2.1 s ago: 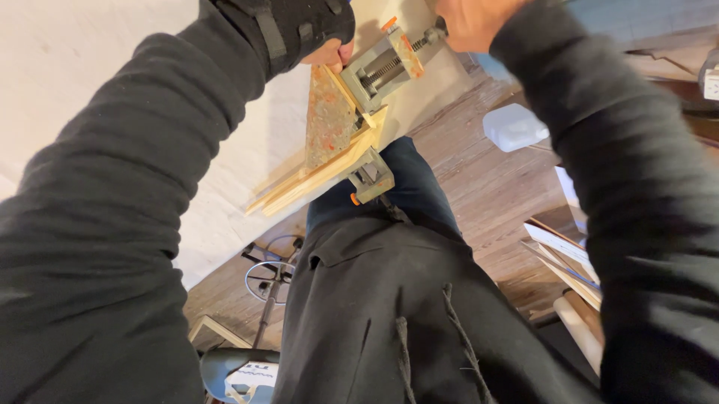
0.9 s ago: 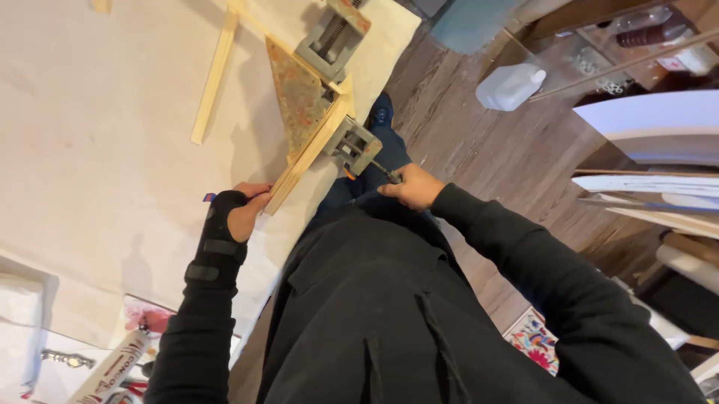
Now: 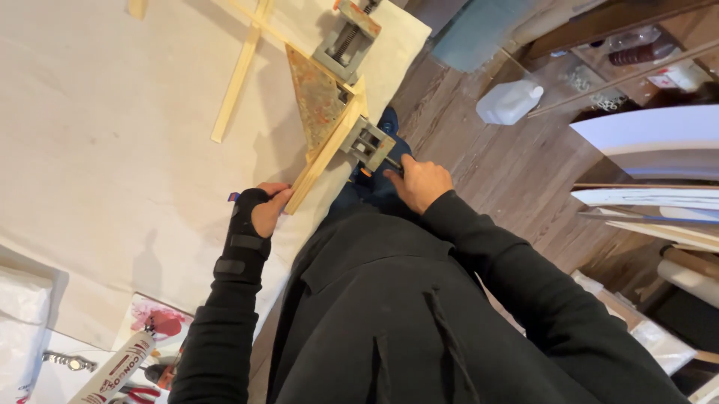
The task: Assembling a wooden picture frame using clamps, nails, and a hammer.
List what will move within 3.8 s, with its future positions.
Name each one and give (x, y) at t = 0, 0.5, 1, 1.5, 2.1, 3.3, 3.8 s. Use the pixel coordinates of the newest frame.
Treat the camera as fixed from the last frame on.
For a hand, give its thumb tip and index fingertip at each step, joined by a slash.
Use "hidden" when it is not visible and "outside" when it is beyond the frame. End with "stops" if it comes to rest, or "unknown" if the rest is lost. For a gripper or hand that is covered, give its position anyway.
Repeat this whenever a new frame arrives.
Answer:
left hand: (289, 191)/(288, 186) (290, 193)/(289, 188) (289, 194)/(289, 189) (289, 192)/(291, 187) (299, 172)/(297, 161) (694, 336)/(694, 328) outside
right hand: (389, 174)/(409, 171) (389, 164)/(404, 158) outside outside (443, 168)/(452, 143) (688, 359)/(688, 355) outside

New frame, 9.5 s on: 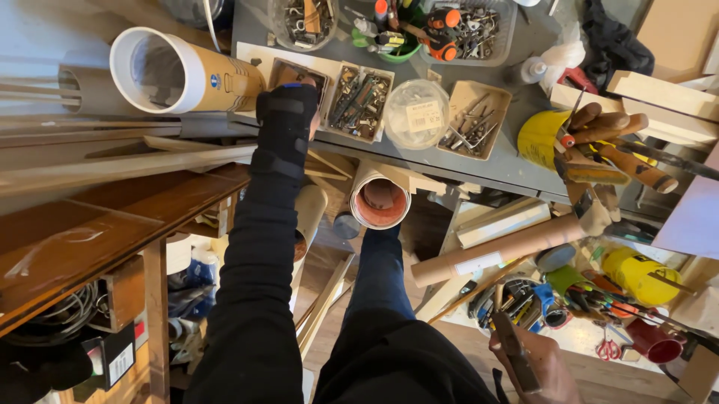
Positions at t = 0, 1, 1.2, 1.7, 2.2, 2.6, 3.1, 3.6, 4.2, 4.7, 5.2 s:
wooden-handled hammer: (512, 361) outside outside outside outside (480, 395) (481, 363) (477, 368) (470, 376) (468, 385) (469, 398)
small tan box of nails and hardware: (301, 85) (301, 85) (301, 85) (301, 85) (301, 85) (301, 85) (301, 85) (301, 85) (313, 176) (434, 360) (454, 372)
left hand: (314, 110)/(310, 111) outside outside outside outside (326, 218)/(320, 211) (305, 97)/(299, 86) (299, 115)/(298, 127) (309, 195)/(319, 201) (406, 342)/(415, 316) (425, 352)/(440, 319)
right hand: (496, 348)/(497, 346) outside outside outside outside (468, 387)/(466, 389) (468, 359)/(467, 363) (460, 360)/(462, 371) (458, 368)/(457, 377) (458, 366)/(455, 360) (454, 384)/(455, 370)

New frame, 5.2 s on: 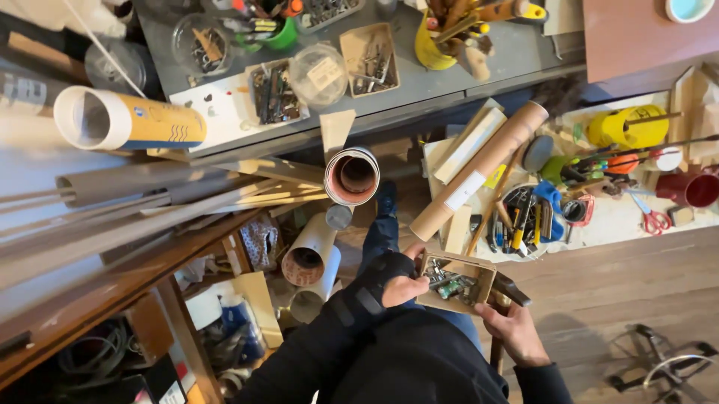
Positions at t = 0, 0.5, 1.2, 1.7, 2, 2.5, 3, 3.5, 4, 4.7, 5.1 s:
wooden-handled hammer: (501, 314) (568, 384) outside outside outside outside outside outside outside outside outside
small tan box of nails and hardware: (454, 282) (520, 341) outside outside outside outside outside outside outside stops
left hand: (428, 281)/(432, 249) (483, 327)/(491, 303) outside outside outside outside outside outside outside outside outside
right hand: (479, 307)/(478, 296) (521, 358)/(525, 329) outside outside outside outside outside outside outside outside outside

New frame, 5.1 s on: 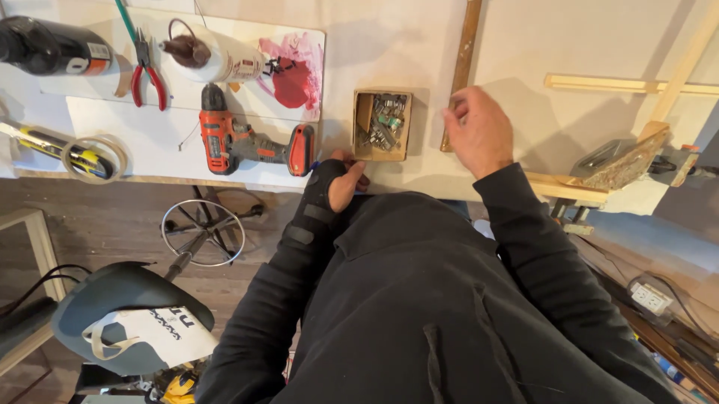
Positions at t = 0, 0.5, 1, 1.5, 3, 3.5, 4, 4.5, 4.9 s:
right hand: (444, 113)/(458, 101) (406, 143)/(409, 137) (367, 128)/(366, 112) (409, 72)/(411, 55) (390, 182)/(374, 149) (387, 150)/(387, 112) (389, 141)/(388, 104) (391, 133)/(387, 119) (393, 118)/(390, 111)

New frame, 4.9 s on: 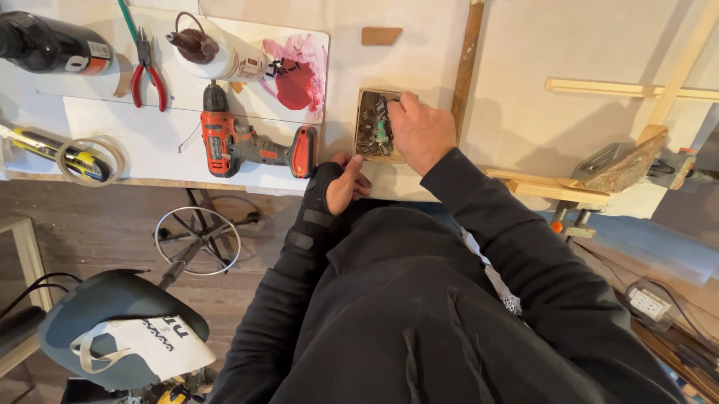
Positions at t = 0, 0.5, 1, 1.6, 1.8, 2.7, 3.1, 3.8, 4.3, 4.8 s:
small metal nails: hidden (387, 117) (394, 153) (395, 199) (402, 199) hidden hidden (432, 176) (463, 184) (402, 193)
left hand: (358, 157)/(360, 169) (358, 157)/(360, 168) (387, 172)/(387, 149) (377, 172)/(374, 162) (386, 139)/(388, 126) (372, 113)/(375, 110) (389, 115)/(388, 111) (433, 184)/(444, 169) (467, 189)/(481, 176) (404, 199)/(402, 190)
right hand: (397, 119)/(393, 111) (395, 128)/(392, 116) (402, 165)/(403, 134) (400, 199)/(397, 194) (404, 191)/(406, 195) (406, 189)/(408, 190) (407, 189)/(409, 188) (438, 179)/(431, 175) (469, 184)/(465, 178) (418, 160)/(419, 138)

